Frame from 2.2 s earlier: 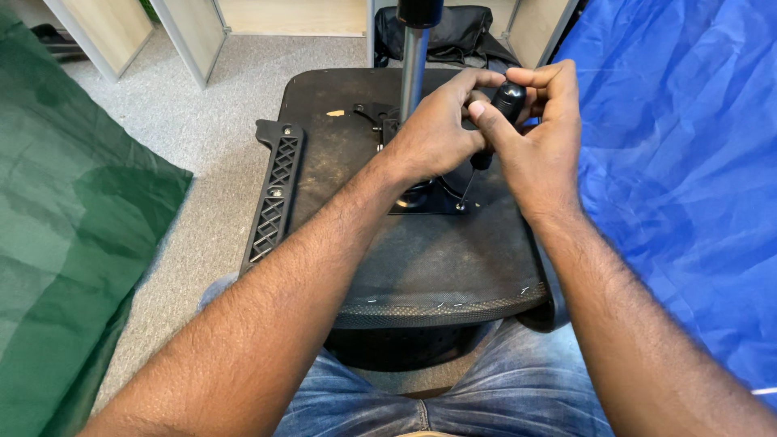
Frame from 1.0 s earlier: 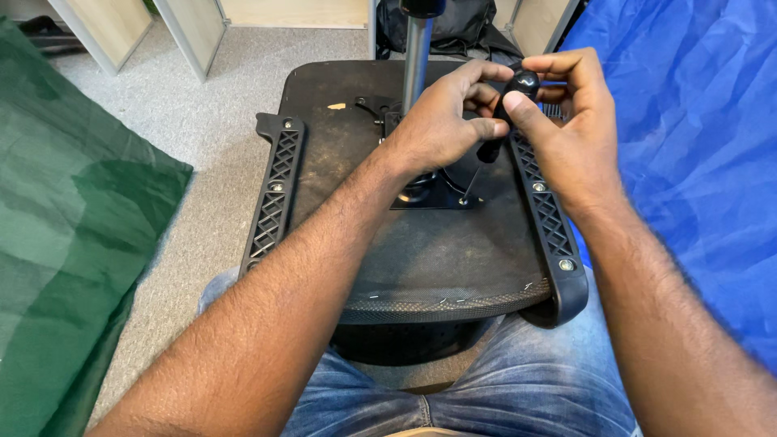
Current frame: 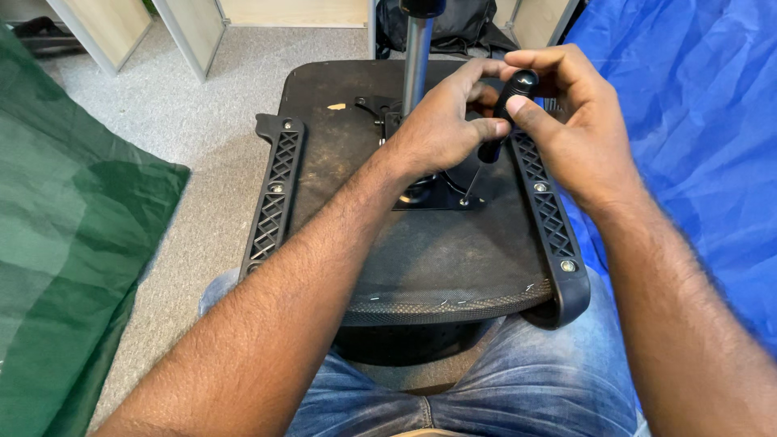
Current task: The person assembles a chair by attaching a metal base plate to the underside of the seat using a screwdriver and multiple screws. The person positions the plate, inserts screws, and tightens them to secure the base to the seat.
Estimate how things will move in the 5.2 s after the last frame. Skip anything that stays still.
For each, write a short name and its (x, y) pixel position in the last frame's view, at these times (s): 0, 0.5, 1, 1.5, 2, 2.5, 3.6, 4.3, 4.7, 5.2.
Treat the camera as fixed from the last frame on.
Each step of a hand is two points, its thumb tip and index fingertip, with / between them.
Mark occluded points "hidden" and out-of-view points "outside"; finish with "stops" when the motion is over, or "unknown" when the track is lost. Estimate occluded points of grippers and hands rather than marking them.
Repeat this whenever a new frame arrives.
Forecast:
left hand: (508, 126)/(509, 69) (520, 138)/(512, 65) (501, 124)/(504, 61) (520, 139)/(504, 59) (501, 118)/(499, 53) (514, 140)/(502, 55) (507, 132)/(506, 63) (510, 144)/(506, 75) (495, 125)/(505, 71) (513, 146)/(504, 71)
right hand: (512, 105)/(510, 65) (499, 105)/(520, 70) (521, 101)/(513, 66) (494, 104)/(520, 81) (523, 101)/(517, 65) (489, 101)/(526, 76) (513, 105)/(524, 71) (488, 109)/(526, 82) (514, 106)/(514, 67) (501, 112)/(526, 79)

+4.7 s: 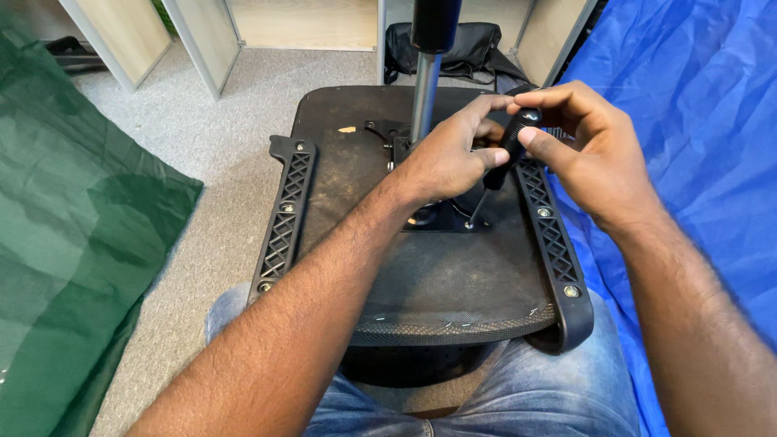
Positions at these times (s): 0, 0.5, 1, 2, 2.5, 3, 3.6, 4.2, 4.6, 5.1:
left hand: (505, 153)/(514, 102) (523, 173)/(513, 102) (511, 168)/(511, 105) (504, 160)/(505, 109) (521, 174)/(509, 110) (500, 159)/(505, 110) (514, 166)/(510, 113) (508, 160)/(503, 106) (510, 168)/(505, 105) (477, 141)/(474, 91)
right hand: (524, 136)/(524, 101) (511, 142)/(535, 111) (520, 151)/(510, 109) (528, 144)/(518, 108) (507, 149)/(529, 121) (528, 141)/(510, 107) (508, 145)/(517, 113) (516, 136)/(512, 104) (487, 145)/(511, 114) (518, 134)/(546, 87)

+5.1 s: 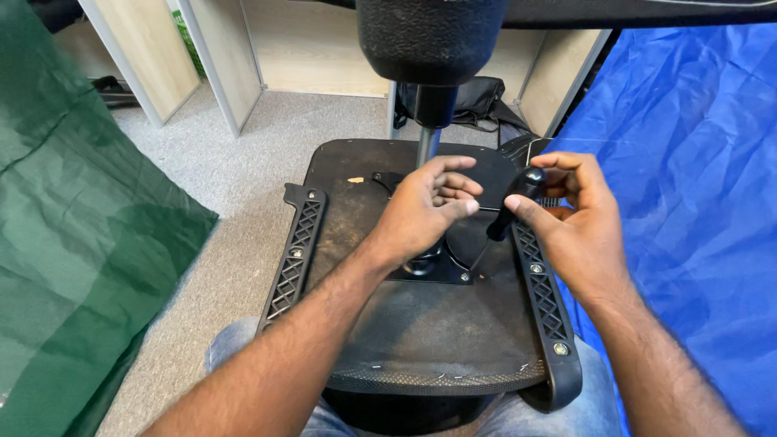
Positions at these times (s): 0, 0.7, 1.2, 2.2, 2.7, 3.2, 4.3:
black-handled screwdriver: (506, 215) (432, 246) (415, 242) (396, 210) (384, 212) (384, 213) (394, 209)
left hand: (475, 206)/(473, 160) (342, 294)/(341, 281) (360, 311)/(348, 301) (377, 267)/(377, 266) stops
right hand: (512, 203)/(536, 164) (433, 242)/(440, 198) (411, 247)/(413, 202) (403, 196)/(407, 153) (388, 195)/(390, 153) (387, 197)/(389, 157) (400, 188)/(407, 151)

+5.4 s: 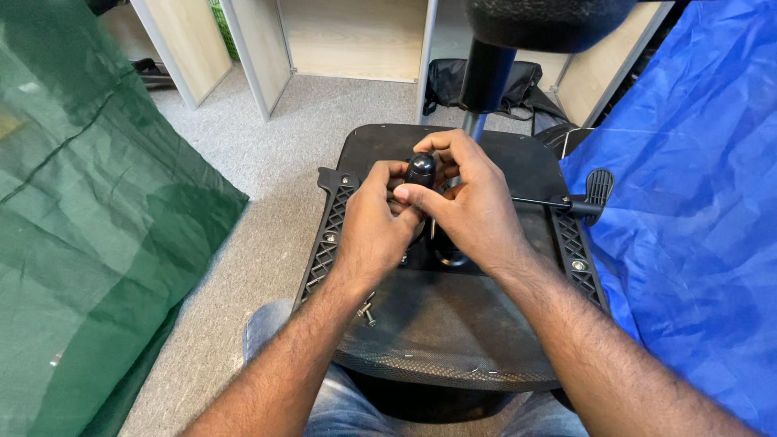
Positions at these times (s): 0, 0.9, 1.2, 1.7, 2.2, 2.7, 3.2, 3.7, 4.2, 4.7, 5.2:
left hand: (424, 203)/(408, 172) (424, 205)/(402, 164) (416, 198)/(396, 163) (413, 204)/(399, 175) (422, 213)/(402, 180) (404, 207)/(402, 184) (426, 209)/(409, 181) (407, 208)/(406, 186) (427, 210)/(413, 182) (409, 205)/(412, 185) (432, 217)/(414, 181)
right hand: (402, 192)/(420, 149) (405, 187)/(411, 151) (405, 192)/(403, 152) (419, 189)/(404, 156) (405, 190)/(408, 155) (426, 185)/(408, 147) (405, 187)/(420, 152) (424, 188)/(410, 148) (411, 190)/(429, 152) (431, 188)/(418, 152) (414, 189)/(440, 154)

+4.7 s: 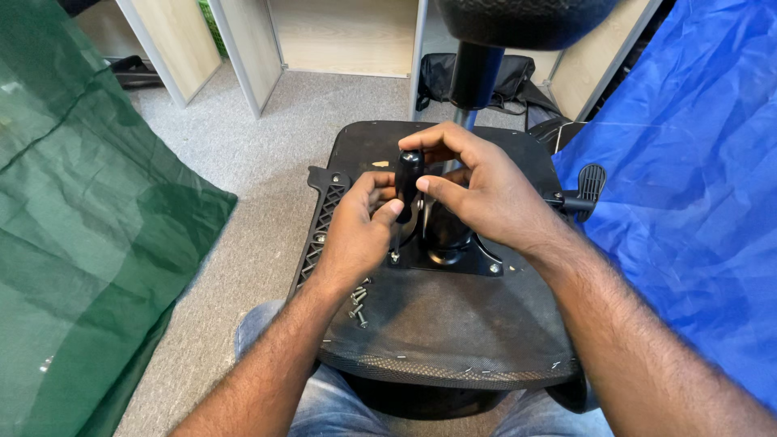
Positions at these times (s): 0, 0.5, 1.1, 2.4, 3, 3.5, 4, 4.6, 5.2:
left hand: (398, 203)/(402, 183) (422, 214)/(404, 178) (402, 208)/(407, 186) (415, 211)/(404, 179) (401, 206)/(395, 174) (415, 213)/(403, 182) (402, 208)/(398, 181) (420, 212)/(404, 185) (403, 205)/(402, 180)
right hand: (419, 186)/(406, 149) (403, 187)/(429, 150) (420, 188)/(409, 154) (411, 186)/(415, 155) (414, 187)/(411, 152) (406, 187)/(415, 153) (416, 187)/(412, 149) (411, 178)/(417, 149) (424, 182)/(410, 149)

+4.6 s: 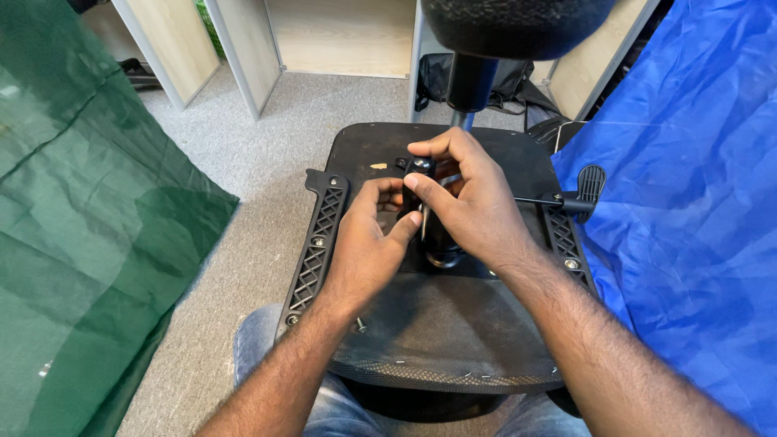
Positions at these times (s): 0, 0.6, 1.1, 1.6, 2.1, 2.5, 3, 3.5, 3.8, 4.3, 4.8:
left hand: (418, 215)/(402, 188) (402, 208)/(400, 183) (415, 219)/(399, 191) (401, 208)/(396, 185) (410, 214)/(404, 189) (408, 217)/(391, 184) (399, 214)/(401, 189) (413, 216)/(403, 187) (407, 213)/(410, 191) (413, 220)/(407, 195) (403, 214)/(398, 190)
right hand: (408, 181)/(414, 152) (422, 185)/(407, 152) (406, 180)/(416, 153) (414, 190)/(407, 150) (408, 189)/(412, 154) (403, 193)/(419, 157) (414, 193)/(408, 158) (410, 189)/(429, 162) (420, 190)/(407, 166) (404, 193)/(408, 160) (417, 195)/(403, 153)

